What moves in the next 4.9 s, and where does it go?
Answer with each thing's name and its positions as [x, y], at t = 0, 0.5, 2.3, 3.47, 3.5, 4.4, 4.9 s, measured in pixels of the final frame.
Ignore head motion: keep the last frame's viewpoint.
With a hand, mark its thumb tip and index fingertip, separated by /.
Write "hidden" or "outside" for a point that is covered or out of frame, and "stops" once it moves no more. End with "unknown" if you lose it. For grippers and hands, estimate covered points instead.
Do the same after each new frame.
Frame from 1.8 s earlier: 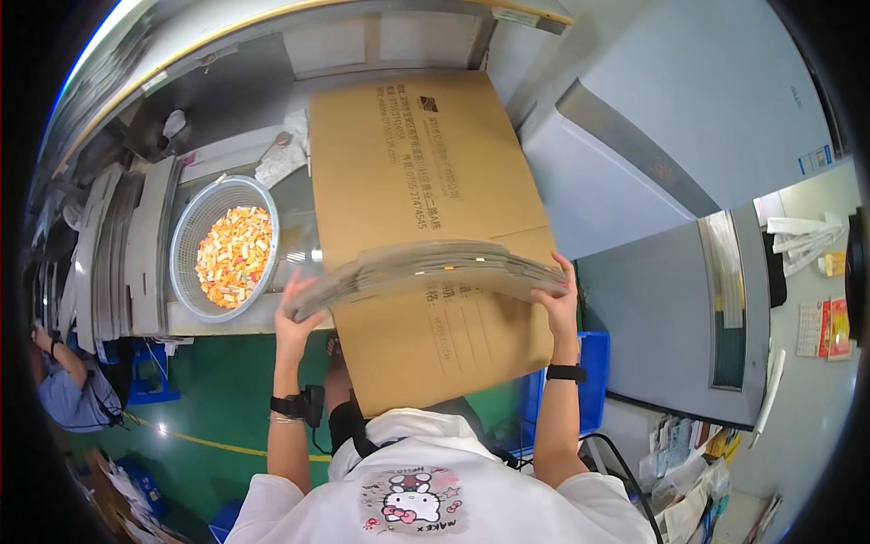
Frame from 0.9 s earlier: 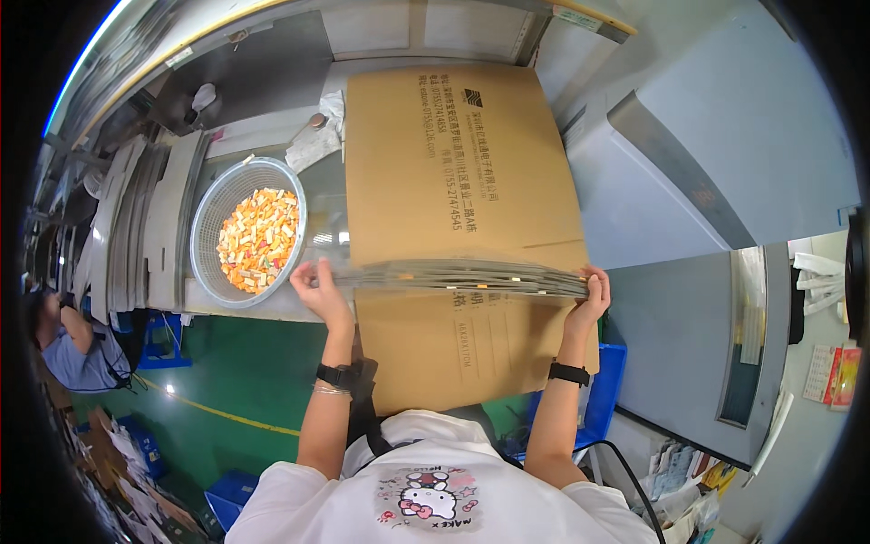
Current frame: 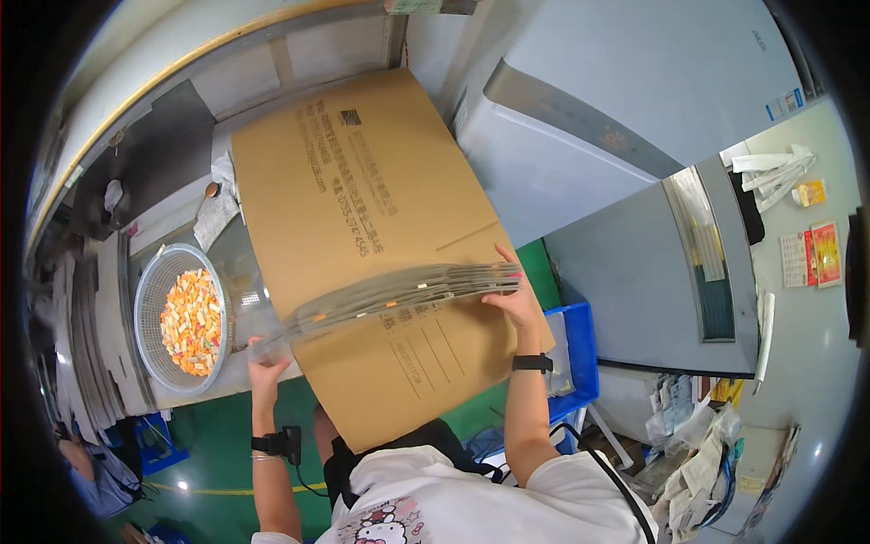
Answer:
stack of translucent plastic sheets: [387, 295] [379, 287] [93, 359] [90, 377] [91, 378] [100, 393] [101, 396]
left hand: [287, 362]/[268, 337] [289, 353]/[284, 347] [60, 364]/[51, 346] unknown
right hand: [483, 301]/[494, 257] [483, 291]/[493, 274] [160, 333]/[164, 307] [192, 348]/[184, 332] [193, 350]/[185, 333] [193, 354]/[186, 338] [200, 357]/[190, 341]

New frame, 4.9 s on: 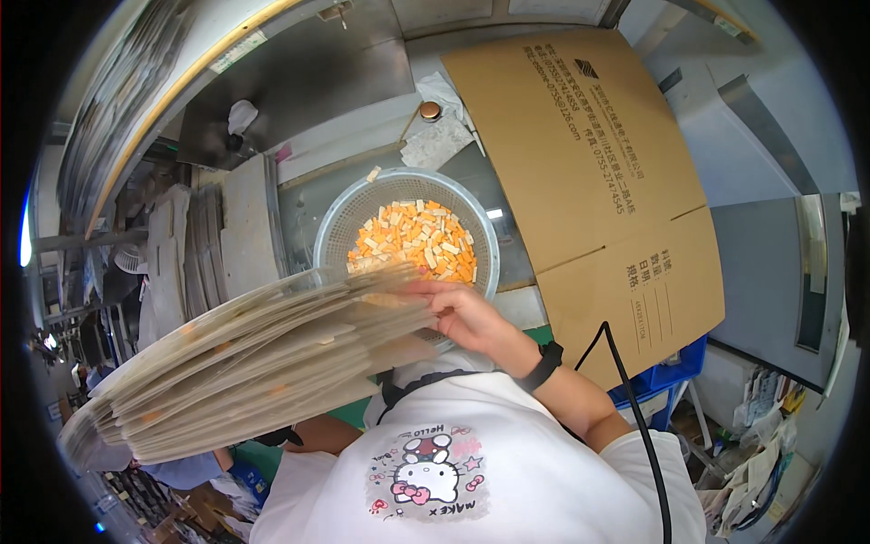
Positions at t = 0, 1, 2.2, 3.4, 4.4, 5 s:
stack of translucent plastic sheets: [252, 367] [245, 359] [250, 353] [257, 377] [258, 390] [263, 399]
right hand: [432, 307]/[407, 286] [417, 300]/[390, 290] [438, 323]/[397, 291] [422, 287]/[405, 279] [431, 305]/[400, 281] [435, 296]/[404, 279]

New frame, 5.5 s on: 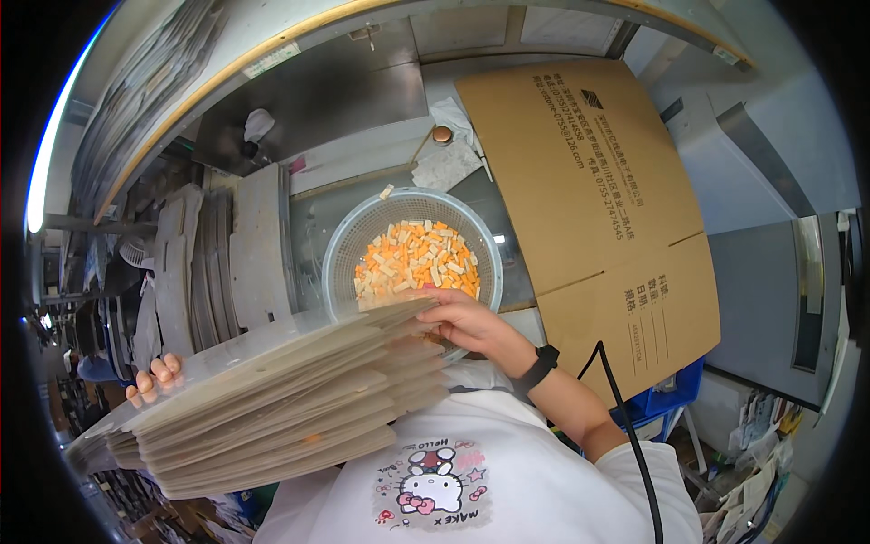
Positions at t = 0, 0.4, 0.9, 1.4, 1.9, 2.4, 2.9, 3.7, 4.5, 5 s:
left hand: [163, 446]/[129, 388] [213, 479]/[136, 386] [169, 455]/[134, 381] [166, 450]/[135, 384] [182, 466]/[134, 390] [143, 414]/[133, 395] [141, 424]/[134, 399] [139, 417]/[133, 401] stops
right hand: [420, 313]/[401, 296] [427, 305]/[408, 296] [437, 311]/[405, 295] [418, 307]/[393, 296] [412, 309]/[391, 290] [418, 308]/[394, 299] [420, 313]/[389, 290] [427, 310]/[392, 292] [405, 311]/[397, 311] [443, 315]/[412, 302]

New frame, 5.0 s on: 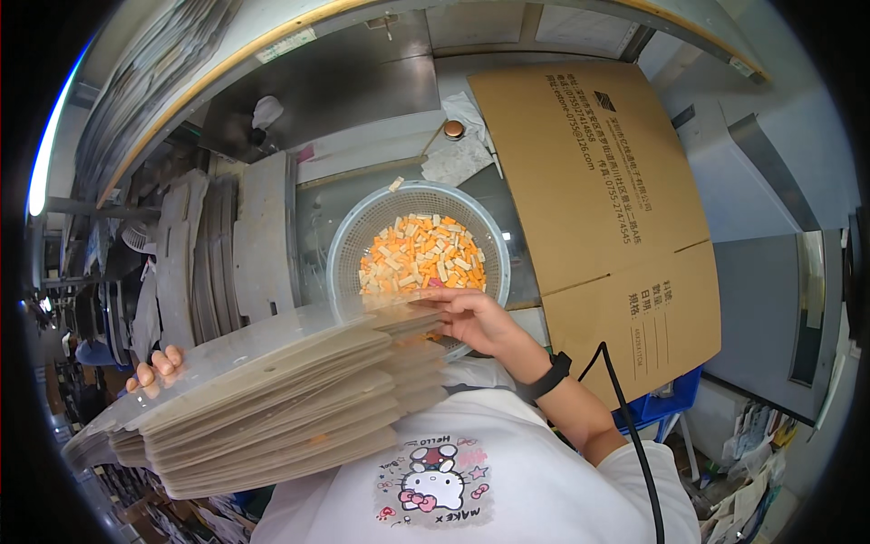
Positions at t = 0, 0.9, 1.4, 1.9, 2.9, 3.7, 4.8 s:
stack of translucent plastic sheets: [269, 401] [271, 400] [273, 402] [273, 396] [272, 400] [268, 397] [268, 375]
right hand: [448, 310]/[417, 296] [438, 313]/[411, 298] [432, 314]/[409, 297] [425, 299]/[394, 284] [431, 333]/[413, 328] [418, 357]/[396, 356] [446, 317]/[433, 303]

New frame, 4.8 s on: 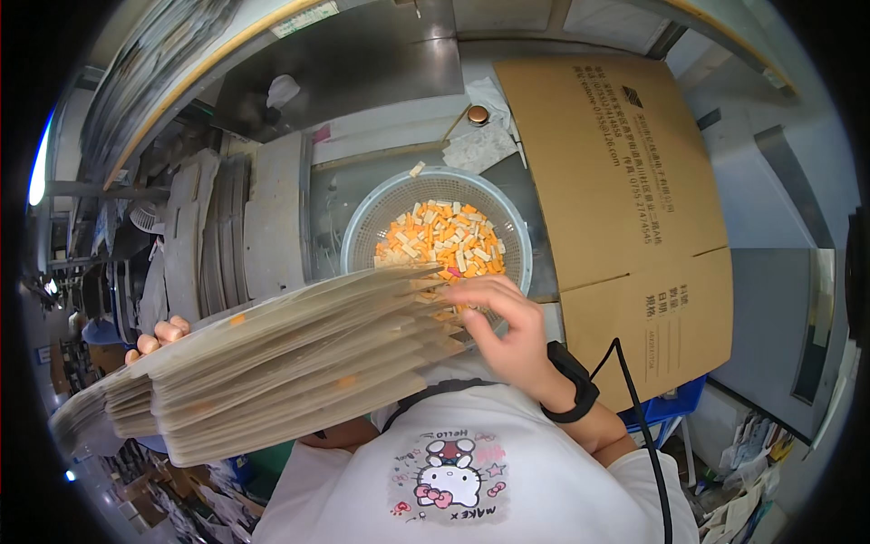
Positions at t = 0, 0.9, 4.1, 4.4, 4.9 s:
stack of translucent plastic sheets: [279, 367] [274, 360] [255, 368] [248, 340] [290, 365]
right hand: [467, 312]/[454, 297] [439, 328]/[419, 308] [438, 333]/[443, 322] [473, 379]/[486, 375] [433, 328]/[429, 283]

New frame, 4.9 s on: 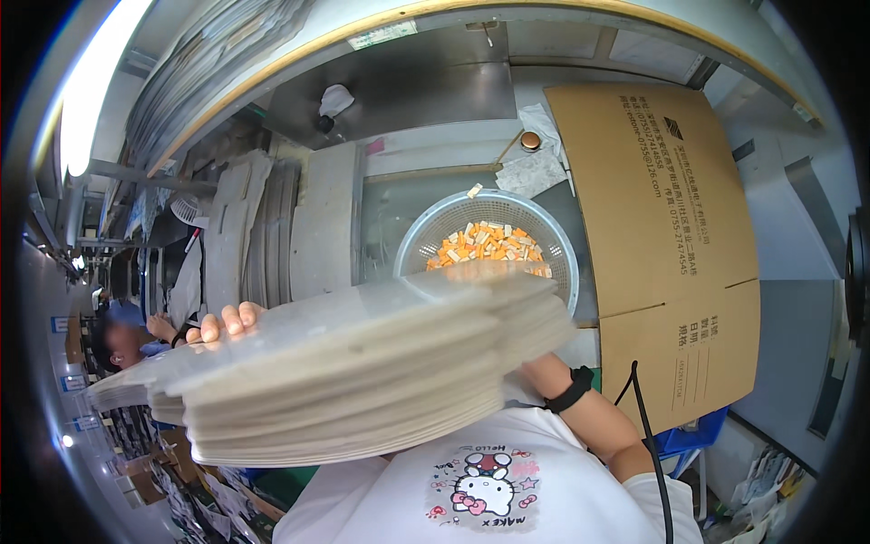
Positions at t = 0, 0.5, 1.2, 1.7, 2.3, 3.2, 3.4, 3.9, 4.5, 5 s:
stack of translucent plastic sheets: [340, 370] [335, 374] [302, 407] [295, 400] [305, 381] [321, 380] [316, 380] [309, 379] [309, 395] [308, 389]
left hand: [191, 372]/[190, 343] [201, 370]/[189, 338] [190, 403]/[179, 360] [190, 412]/[181, 367] [206, 398]/[186, 355] [235, 400]/[200, 357] [229, 401]/[195, 352] [195, 393]/[183, 358] [198, 399]/[187, 358] [206, 405]/[195, 358]
right hand: [479, 344]/[477, 301] [518, 292]/[502, 265] [469, 494]/[441, 455] [450, 479]/[426, 426] [458, 408]/[436, 363] [402, 355]/[403, 349] [411, 363]/[407, 355] [535, 315]/[533, 314] [483, 408]/[452, 398] [433, 355]/[425, 329]

